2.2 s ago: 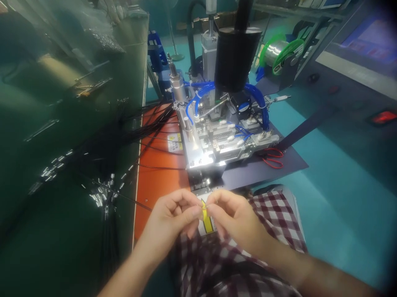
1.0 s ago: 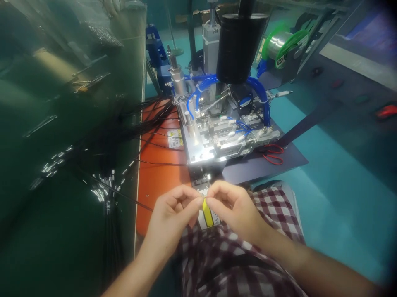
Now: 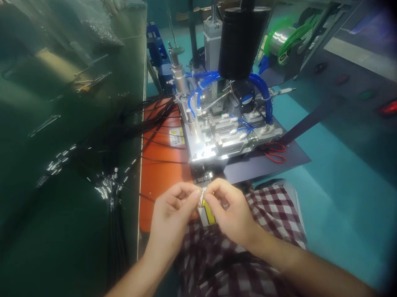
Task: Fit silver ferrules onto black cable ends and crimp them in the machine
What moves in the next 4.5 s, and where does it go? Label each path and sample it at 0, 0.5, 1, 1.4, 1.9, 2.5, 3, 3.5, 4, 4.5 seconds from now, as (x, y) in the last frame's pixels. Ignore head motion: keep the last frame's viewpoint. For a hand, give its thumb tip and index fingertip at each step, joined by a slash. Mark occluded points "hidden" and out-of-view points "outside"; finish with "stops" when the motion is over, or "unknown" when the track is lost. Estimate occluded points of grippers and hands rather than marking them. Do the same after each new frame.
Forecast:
left hand: (203, 191)/(203, 199) (206, 191)/(204, 200) (205, 192)/(203, 204) (206, 196)/(203, 207) (207, 195)/(207, 202) (209, 198)/(209, 199) (205, 193)/(205, 198) stops

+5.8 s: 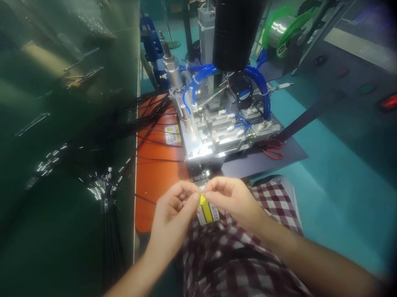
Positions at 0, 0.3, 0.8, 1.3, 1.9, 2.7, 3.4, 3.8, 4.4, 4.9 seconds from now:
small silver ferrule: (203, 194) (205, 194) (207, 198) (205, 196) (201, 192) (208, 204) (208, 205) (204, 195) (203, 193) (203, 191)
left hand: (201, 191)/(201, 199) (202, 192)/(202, 199) (205, 198)/(204, 204) (203, 194)/(203, 202) (201, 192)/(199, 197) (207, 201)/(206, 206) (209, 203)/(206, 209) (205, 197)/(203, 201) (202, 193)/(202, 197) (202, 189)/(199, 198)
right hand: (204, 196)/(205, 199) (205, 197)/(207, 199) (209, 197)/(212, 201) (206, 198)/(209, 201) (203, 195)/(208, 201) (210, 203)/(214, 211) (210, 208)/(214, 212) (215, 194)/(224, 207) (209, 191)/(214, 199) (207, 192)/(205, 196)

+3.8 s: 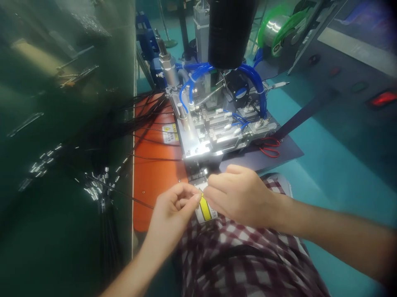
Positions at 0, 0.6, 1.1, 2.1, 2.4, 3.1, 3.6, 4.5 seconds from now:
thin black cable: (144, 204) (141, 202) (142, 198) (145, 195) (145, 196) stops
left hand: (204, 194)/(201, 199) (200, 190)/(200, 195) (201, 186)/(198, 195) (201, 187)/(198, 195) (200, 185)/(197, 193) (197, 187)/(195, 199) stops
right hand: (213, 191)/(222, 204) (207, 188)/(212, 196) (206, 189)/(203, 193) (203, 192)/(205, 195) (202, 190)/(203, 190) (202, 192)/(204, 194) (201, 193)/(203, 195) (201, 194)/(204, 198)

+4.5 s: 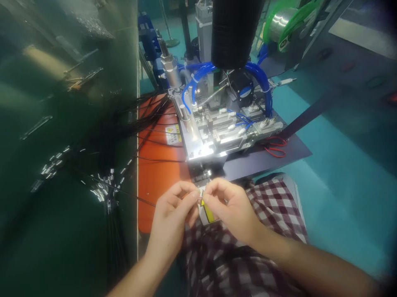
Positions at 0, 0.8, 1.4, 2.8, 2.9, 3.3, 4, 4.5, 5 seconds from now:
left hand: (199, 190)/(198, 200) (201, 192)/(199, 199) (204, 200)/(203, 203) (203, 193)/(201, 202) (202, 193)/(200, 203) (201, 194)/(199, 204) (202, 195)/(201, 203) (201, 199)/(202, 209) (201, 202)/(201, 213)
right hand: (204, 198)/(207, 202) (203, 192)/(208, 199) (203, 197)/(207, 200) (210, 197)/(206, 197) (211, 196)/(206, 195) (213, 201)/(200, 196) (206, 194)/(205, 197) (204, 196)/(206, 202) (204, 197)/(205, 202)

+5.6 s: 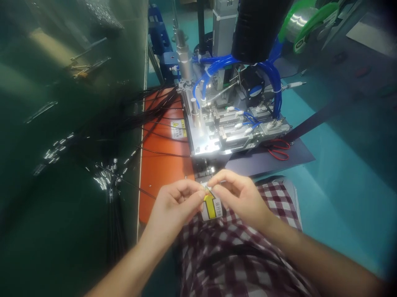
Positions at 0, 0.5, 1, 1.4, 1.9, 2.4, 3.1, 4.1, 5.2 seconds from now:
thin black cable: (148, 194) (150, 190) (155, 186) (157, 183) (156, 183) (154, 184) (158, 178) (159, 175) (161, 171)
small silver ferrule: (207, 189) (207, 186) (211, 181) (211, 180) (209, 179) (207, 178) (211, 171) stops
left hand: (206, 191)/(206, 199) (207, 186)/(208, 196) (212, 181)/(211, 189) (211, 179)/(211, 188) (209, 179)/(206, 191) (209, 177)/(207, 188) (212, 174)/(211, 181) (205, 177)/(208, 178) (201, 173)/(207, 171)
right hand: (210, 187)/(209, 190) (210, 186)/(214, 198) (215, 177)/(214, 180) (211, 180)/(213, 183) (211, 177)/(215, 185) (210, 176)/(210, 180) (214, 172)/(213, 175) (220, 163)/(215, 171) (221, 164)/(218, 170)

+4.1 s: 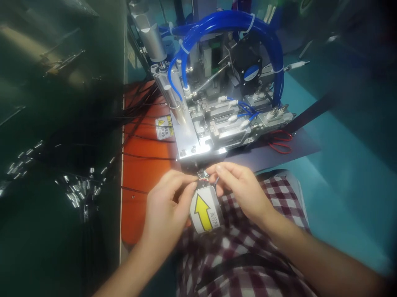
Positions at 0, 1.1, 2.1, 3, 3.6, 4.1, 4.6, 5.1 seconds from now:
thin black cable: (135, 191) (139, 183) stops
left hand: (195, 186)/(199, 186) (191, 180)/(198, 177) (191, 181)/(200, 175) (186, 182)/(199, 175) stops

